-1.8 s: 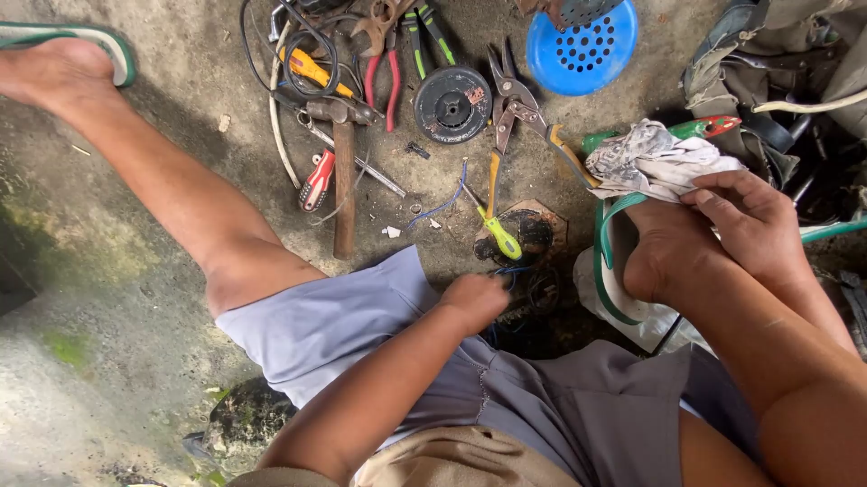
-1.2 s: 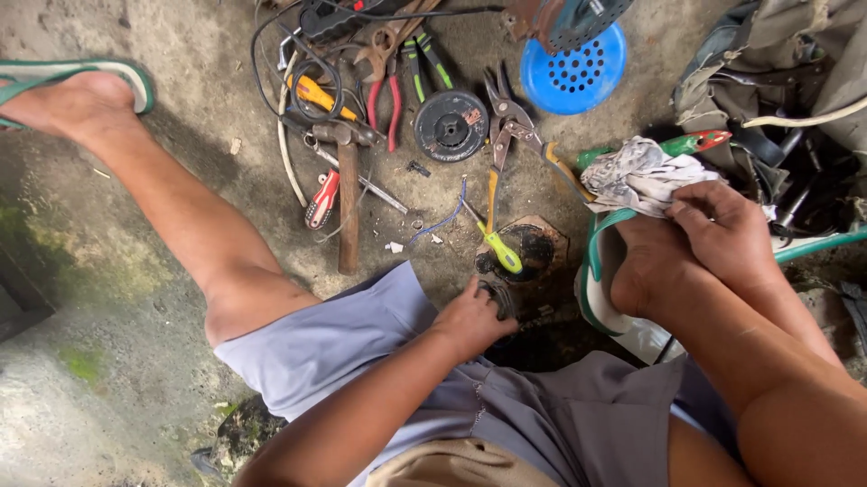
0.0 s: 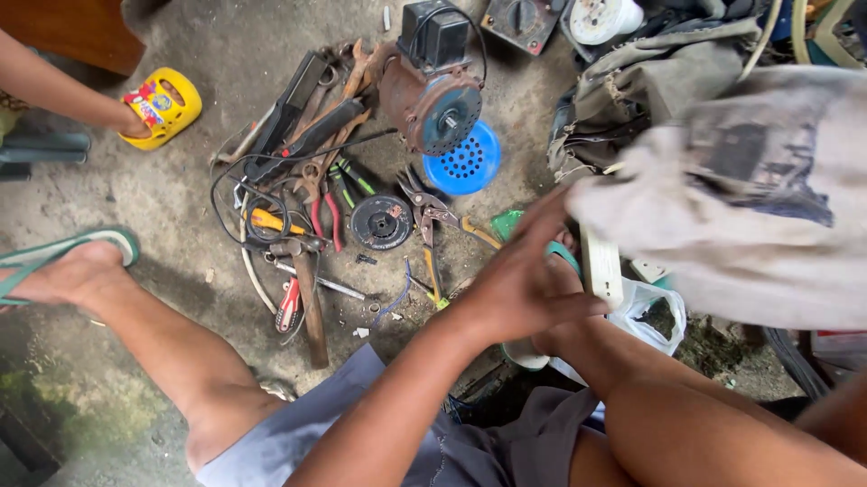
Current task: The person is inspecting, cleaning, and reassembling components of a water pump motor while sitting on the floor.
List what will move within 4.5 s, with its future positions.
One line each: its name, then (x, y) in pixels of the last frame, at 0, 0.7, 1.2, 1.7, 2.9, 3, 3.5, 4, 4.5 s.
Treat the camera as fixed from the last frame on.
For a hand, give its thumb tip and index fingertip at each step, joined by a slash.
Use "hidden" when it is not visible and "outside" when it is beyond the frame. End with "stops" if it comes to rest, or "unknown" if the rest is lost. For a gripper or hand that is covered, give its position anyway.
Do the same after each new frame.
dirty white rag: (738, 203) (817, 213) outside outside hidden hidden hidden hidden hidden
green paintbrush with red tip: (509, 225) (509, 225) (509, 225) (509, 225) (509, 225) (509, 225) (509, 225) (509, 225) (591, 238)
grey canvas tool bag: (643, 95) (643, 95) (643, 95) (643, 95) (753, 189) (750, 178) (728, 181) (714, 174) (714, 174)
left hand: (587, 305)/(577, 256) (846, 358)/(832, 298) outside/(846, 409) (315, 380)/(335, 338) (304, 371)/(306, 351) (345, 366)/(344, 343) (658, 250)/(659, 218) (620, 289)/(602, 252) (584, 247)/(575, 213)
right hand: (549, 216)/(549, 223) (809, 248)/outside unknown

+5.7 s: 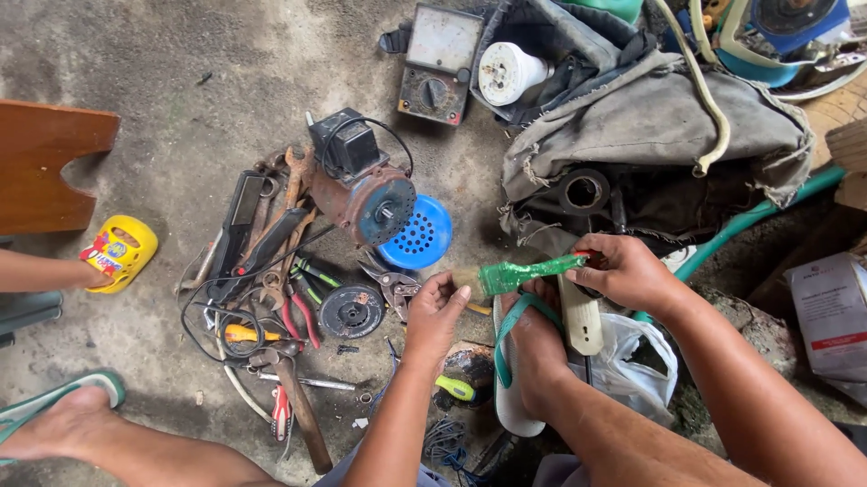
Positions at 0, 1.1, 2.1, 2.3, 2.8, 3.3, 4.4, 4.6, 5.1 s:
green paintbrush with red tip: (522, 273) (363, 245) (399, 267) (379, 248) (398, 257) (457, 278) (446, 341) stops
left hand: (467, 292)/(457, 273) (341, 241)/(325, 213) (359, 252)/(338, 209) (365, 261)/(335, 215) (369, 265)/(332, 217) (398, 224)/(403, 223) (381, 262)/(381, 256) (368, 268)/(351, 260) (330, 287)/(319, 274)
right hand: (574, 276)/(570, 256) (398, 263)/(389, 255) (419, 262)/(415, 257) (412, 259)/(403, 252) (423, 269)/(408, 262) (483, 298)/(466, 298) (441, 268)/(433, 260) (392, 222)/(399, 218) (387, 215)/(398, 216)

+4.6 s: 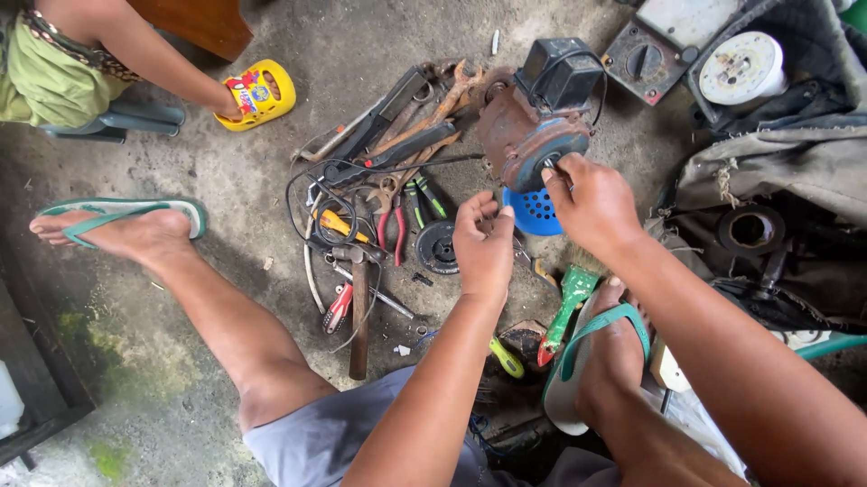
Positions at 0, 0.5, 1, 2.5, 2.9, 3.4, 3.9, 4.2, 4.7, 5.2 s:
round black pump disc: (438, 248) (455, 240) (436, 234) (549, 246) (545, 251) (542, 258) (534, 259) (479, 223) (387, 230) (409, 272)
left hand: (510, 210)/(490, 195) (457, 211)/(448, 194) (438, 249)/(425, 245) (522, 258)/(520, 253) (538, 263)/(524, 242) (549, 261)/(518, 229) (543, 257)/(511, 225) (480, 220)/(448, 194) (389, 227)/(357, 211) (427, 266)/(401, 255)
right hand: (556, 175)/(559, 174) (553, 166)/(558, 172) (539, 262)/(530, 253) (580, 261)/(581, 234) (576, 266)/(579, 238) (572, 274)/(573, 247) (569, 273)/(570, 244) (570, 271)/(568, 249) (574, 299)/(569, 284) (582, 285)/(574, 278)

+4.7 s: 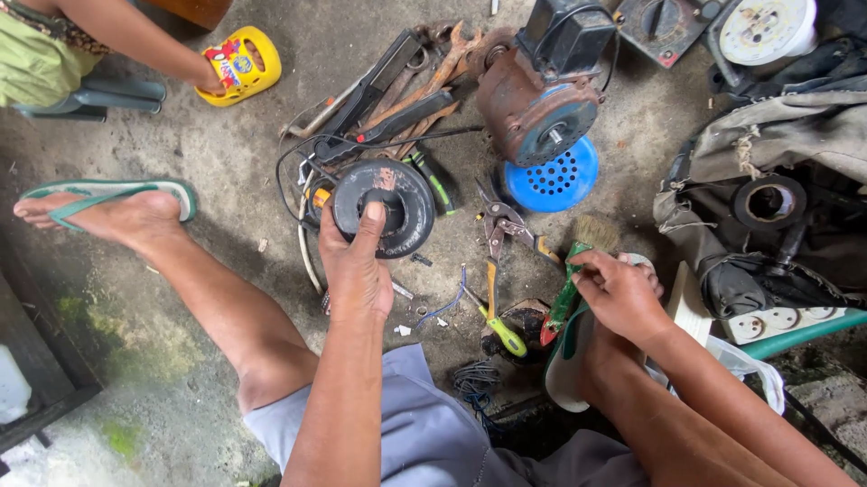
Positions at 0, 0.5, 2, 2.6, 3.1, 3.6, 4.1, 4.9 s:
round black pump disc: (383, 208) (413, 250) (464, 267) (459, 265) (452, 261) stops
left hand: (386, 205)/(353, 188) (427, 246)/(400, 235) (462, 276)/(459, 269) (459, 274)/(455, 268) (450, 270)/(446, 262) (445, 266)/(445, 257) (445, 265)/(445, 260) (443, 269)/(442, 250)
right hand: (579, 281)/(574, 265) (588, 266)/(580, 259) (593, 263)/(585, 262) (591, 264)/(582, 261) (589, 265)/(581, 258) (592, 264)/(581, 255) (592, 262)/(582, 253) (600, 260)/(588, 252)

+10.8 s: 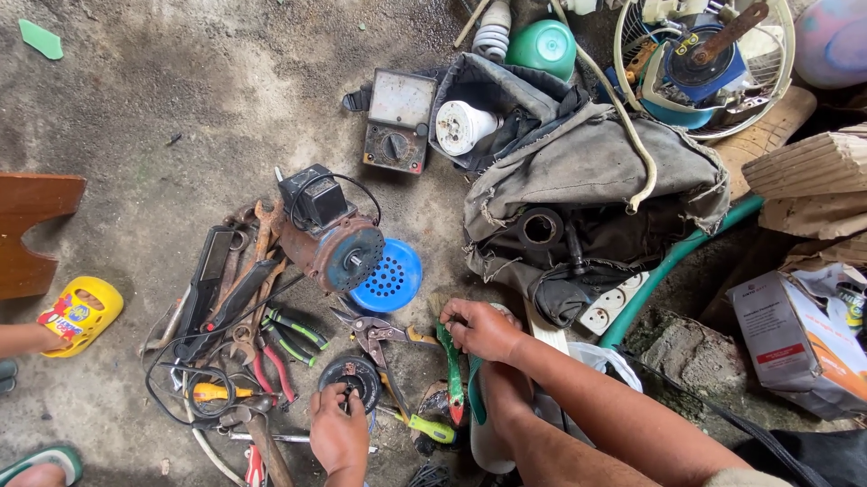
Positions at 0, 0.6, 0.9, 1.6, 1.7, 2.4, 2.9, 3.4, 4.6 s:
round black pump disc: (349, 384) (342, 407) (341, 399) (335, 404) stops
tiny brass-colored part: hidden hidden hidden (361, 339) (360, 343) (380, 377) (380, 382) (381, 387) hidden
left hand: (352, 400)/(344, 392) (351, 413)/(340, 411) (356, 404)/(340, 402) (363, 344)/(357, 341) (363, 345)/(357, 343) (378, 385)/(371, 379) (378, 389)/(370, 384) (379, 396)/(372, 383) (345, 429)/(341, 427)
right hand: (456, 330)/(446, 328) (462, 327)/(453, 323) (462, 325)/(456, 322) (463, 324)/(457, 320) (463, 325)/(457, 321) (396, 375)/(390, 367) (394, 377)/(393, 371) (394, 390)/(387, 380) (389, 375)/(383, 371)

